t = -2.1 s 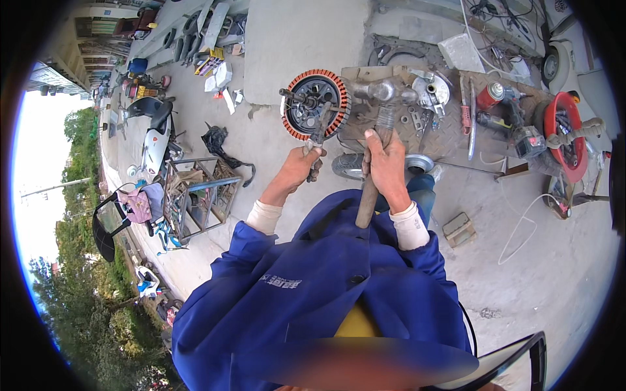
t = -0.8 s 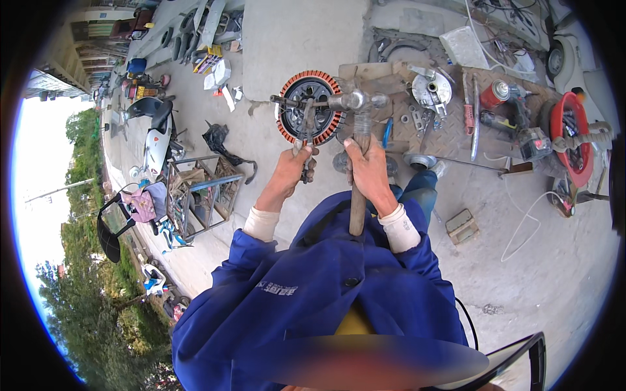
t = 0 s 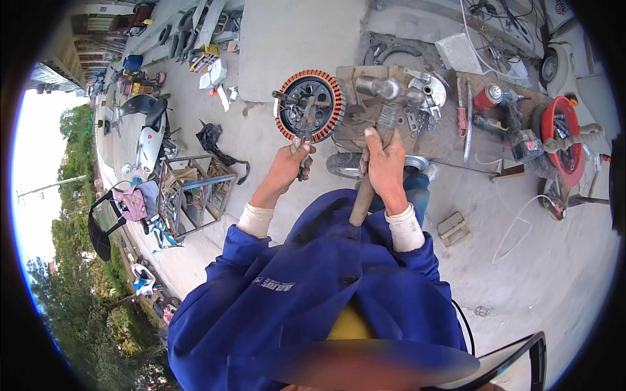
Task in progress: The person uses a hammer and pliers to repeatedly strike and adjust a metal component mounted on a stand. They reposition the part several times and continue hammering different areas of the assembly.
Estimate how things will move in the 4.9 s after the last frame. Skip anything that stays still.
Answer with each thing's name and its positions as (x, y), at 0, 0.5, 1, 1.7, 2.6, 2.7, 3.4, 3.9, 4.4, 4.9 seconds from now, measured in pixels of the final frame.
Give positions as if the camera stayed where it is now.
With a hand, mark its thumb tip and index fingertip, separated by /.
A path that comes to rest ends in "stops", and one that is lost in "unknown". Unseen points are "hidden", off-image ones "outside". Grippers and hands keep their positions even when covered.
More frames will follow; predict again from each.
ball-peen hammer with wooden handle: (386, 121) (377, 131) (376, 137) (484, 191) (491, 192) (486, 191) (372, 209) (364, 176) (340, 164) (330, 165)
metal pliers: (304, 130) (303, 137) (297, 134) (301, 159) (341, 170) (334, 170) (305, 141) (300, 124) stops
thin metal punch: (320, 103) (318, 109) (315, 108) (305, 127) (358, 137) (352, 137) (328, 121) (322, 107) stops
left hand: (306, 147)/(313, 153) (306, 151)/(312, 158) (301, 148)/(305, 156) (303, 178)/(313, 182) (342, 184)/(348, 188) (336, 185)/(342, 189) (298, 157)/(306, 161) (294, 141)/(299, 147) (288, 138)/(293, 144) (289, 135)/(293, 141)
right hand: (366, 132)/(368, 134) (360, 142)/(364, 147) (360, 149)/(363, 153) (460, 191)/(469, 183) (471, 198)/(476, 195) (466, 196)/(471, 192) (351, 210)/(361, 208) (340, 179)/(348, 178) (318, 164)/(323, 163) (308, 163)/(313, 165)

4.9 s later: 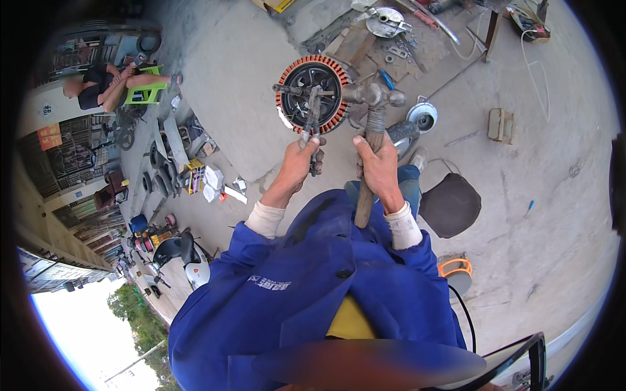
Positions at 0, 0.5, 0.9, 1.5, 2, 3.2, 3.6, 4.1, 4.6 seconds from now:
ball-peen hammer with wooden handle: (375, 124) (368, 122) (411, 129) (386, 126) (371, 128) (393, 133) (403, 151) (414, 158) (400, 174)
metal pliers: (312, 121) (309, 120) (307, 120) (313, 125) (309, 121) (308, 123) (316, 153) (297, 183) (294, 180)
thin metal punch: (323, 93) (321, 92) (320, 92) (328, 98) (323, 95) (323, 97) (336, 126) (298, 155) (300, 151)
left hand: (316, 139)/(324, 144) (311, 136)/(320, 141) (310, 137)/(319, 143) (313, 142)/(320, 148) (312, 139)/(317, 145) (308, 140)/(314, 147) (319, 168)/(325, 173) (303, 194)/(308, 204) (300, 191)/(301, 200)
right hand: (355, 138)/(361, 139) (349, 136)/(355, 136) (382, 134)/(387, 134) (363, 140)/(367, 141) (350, 142)/(354, 143) (365, 142)/(367, 144) (382, 162)/(384, 162) (395, 151)/(397, 159) (378, 170)/(381, 180)

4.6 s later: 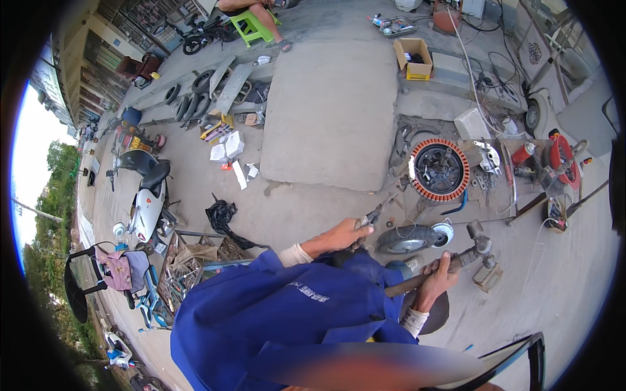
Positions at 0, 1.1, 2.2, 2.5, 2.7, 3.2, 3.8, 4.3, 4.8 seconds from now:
ball-peen hammer with wooden handle: (460, 262) (463, 258) (454, 223) (473, 251) (445, 219) (451, 229) (451, 224) (456, 220) (458, 216)
metal pliers: (372, 217) (416, 185) (417, 183) (419, 185) (415, 184) (418, 185) (419, 183) (421, 186) (420, 188)
thin metal punch: (396, 200) (436, 179) (436, 176) stops
left hand: (371, 229)/(363, 236) (411, 199)/(403, 203) (414, 196)/(407, 204) (415, 195)/(409, 205) (415, 194)/(408, 205) (414, 196)/(407, 205) (416, 195)/(409, 203) (420, 198)/(414, 207) (420, 200)/(416, 211)
right hand: (448, 252)/(444, 259) (449, 252)/(447, 254) (440, 222)/(441, 225) (459, 231)/(458, 234) (432, 220)/(433, 223) (436, 228)/(436, 232) (435, 224)/(436, 229) (441, 222)/(442, 227) (444, 220)/(446, 224)

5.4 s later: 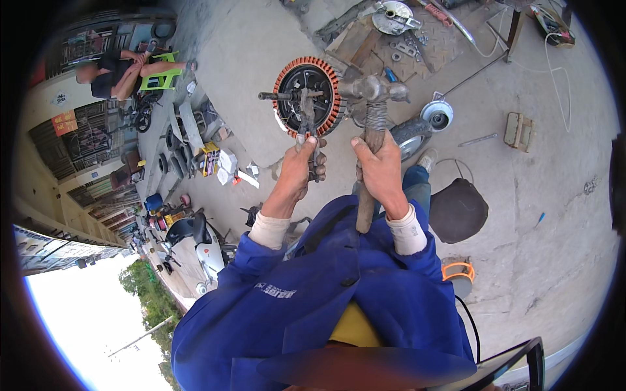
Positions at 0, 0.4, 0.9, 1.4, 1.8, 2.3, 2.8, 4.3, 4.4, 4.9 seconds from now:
ball-peen hammer with wooden handle: (376, 120) (352, 118) (388, 126) (373, 127) (371, 125) (370, 120) (357, 117) (388, 118) (426, 121) (401, 123)
right hand: (355, 140)/(363, 140) (344, 138)/(351, 137) (364, 145)/(372, 146) (353, 148)/(361, 148) (352, 146)/(359, 146) (353, 142)/(360, 140) (345, 139)/(352, 135) (364, 137)/(371, 137) (385, 128)/(392, 129) (373, 144)/(381, 146)

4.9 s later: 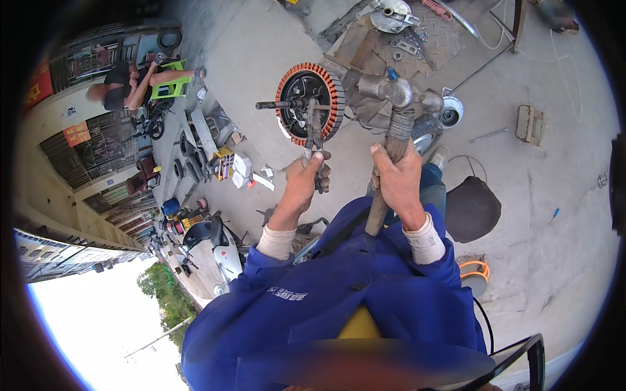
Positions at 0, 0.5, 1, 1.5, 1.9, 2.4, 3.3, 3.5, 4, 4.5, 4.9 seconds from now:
ball-peen hammer with wooden handle: (400, 125) (384, 144) (376, 142) (375, 132) (373, 122) (355, 116) (373, 123) (372, 123) (368, 126) (364, 126) (376, 123)
thin metal punch: (320, 108) (314, 106) (309, 105) (309, 101) (308, 102) (306, 104) (309, 104) stops
right hand: (372, 149)/(381, 150) (362, 165)/(370, 166) (357, 163)/(364, 164) (356, 156)/(365, 156) (358, 147)/(368, 146) (351, 139)/(358, 136) (357, 148)/(366, 147) (355, 149)/(364, 149) (352, 152)/(360, 151) (348, 150)/(356, 150) (354, 147)/(363, 147)

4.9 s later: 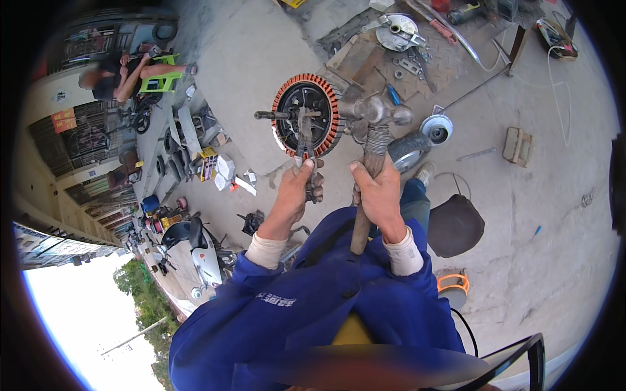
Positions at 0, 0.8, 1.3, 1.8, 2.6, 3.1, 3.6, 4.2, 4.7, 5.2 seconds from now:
ball-peen hammer with wooden handle: (377, 142) (375, 160) (365, 165) (360, 165) (297, 223) (432, 175) (459, 101) (453, 88) (458, 96) (458, 96)
metal pliers: (304, 144) (299, 154) (296, 145) (294, 144) (320, 173) (335, 190) (383, 156) (396, 106) (400, 89) (405, 91)
left hand: (308, 158)/(321, 166) (303, 169)/(310, 175) (298, 162)/(303, 167) (296, 161)/(302, 167) (303, 205)/(306, 209) (328, 210)/(326, 216) (384, 172)/(380, 184) (403, 115)/(407, 127) (412, 91)/(406, 103) (423, 100)/(400, 102)
right hand: (353, 164)/(361, 164) (350, 177)/(358, 180) (341, 182)/(348, 183) (338, 182)/(345, 182) (306, 236)/(312, 227) (420, 190)/(438, 192) (458, 120)/(470, 111) (459, 112)/(470, 96) (488, 188)/(497, 181) (491, 171)/(496, 166)

